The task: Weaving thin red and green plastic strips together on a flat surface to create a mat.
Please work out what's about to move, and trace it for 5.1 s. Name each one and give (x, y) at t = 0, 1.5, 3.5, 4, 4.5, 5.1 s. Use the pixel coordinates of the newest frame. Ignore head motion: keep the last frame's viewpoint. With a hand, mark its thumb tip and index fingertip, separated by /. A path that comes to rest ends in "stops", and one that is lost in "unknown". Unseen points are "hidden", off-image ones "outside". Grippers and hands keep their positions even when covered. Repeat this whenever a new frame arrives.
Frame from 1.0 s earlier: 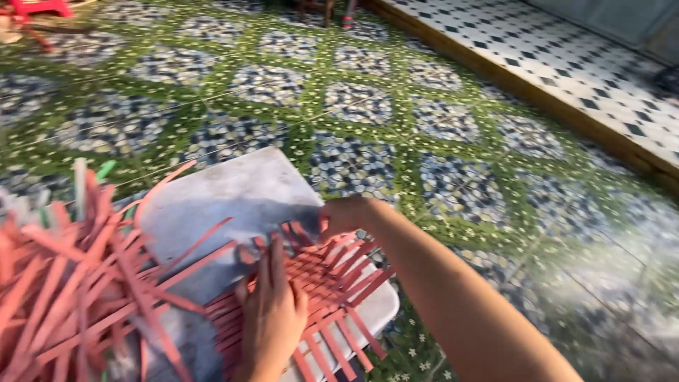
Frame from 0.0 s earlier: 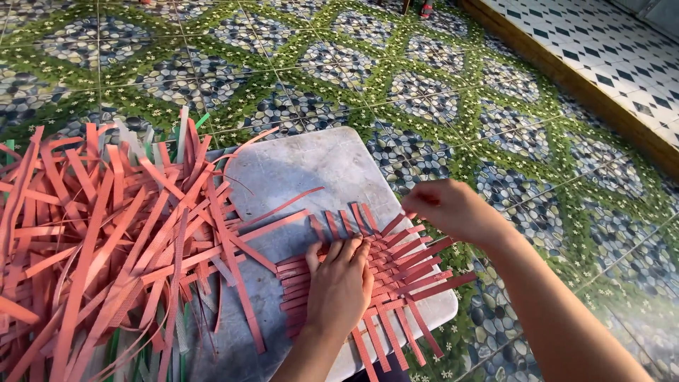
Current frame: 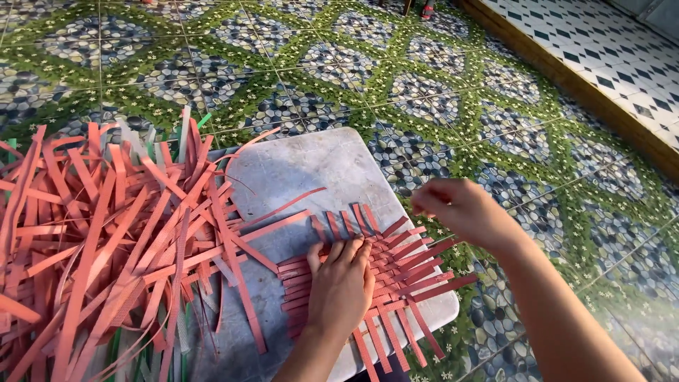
woven red plastic strip mat: (366, 278) (345, 278) (350, 286) (351, 278) (357, 254) (353, 287)
left hand: (369, 266)/(368, 247) (361, 273)/(364, 247) (410, 222)/(400, 188) (426, 217)/(402, 179) (429, 187)/(403, 150) (376, 303)/(370, 269)
right hand: (416, 197)/(410, 206) (402, 251)/(353, 227) unknown

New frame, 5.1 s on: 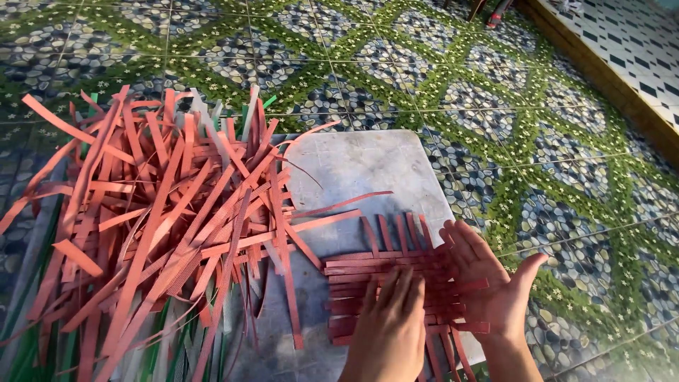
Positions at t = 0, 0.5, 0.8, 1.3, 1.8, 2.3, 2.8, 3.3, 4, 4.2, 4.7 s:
woven red plastic strip mat: (401, 295) (394, 296) (394, 296) (396, 298) (399, 299) (404, 298) (412, 312) stops
left hand: (422, 317)/(421, 280) (447, 316)/(442, 269) (454, 312)/(445, 267) (455, 293)/(441, 256) (442, 325)/(435, 268) (373, 280)/(360, 265) (382, 303)/(362, 300) (386, 314)/(370, 299) (454, 344)/(462, 325) (457, 342)/(462, 331) (462, 342)/(459, 334)
right hand: (547, 257)/(456, 223) (530, 264)/(447, 229) (531, 268)/(448, 230) (532, 270)/(448, 231) (540, 274)/(453, 230) (591, 280)/(485, 231) (492, 350)/(510, 341) (527, 348)/(517, 352) (514, 348)/(511, 338) (514, 329)/(510, 322) (500, 311)/(486, 306)

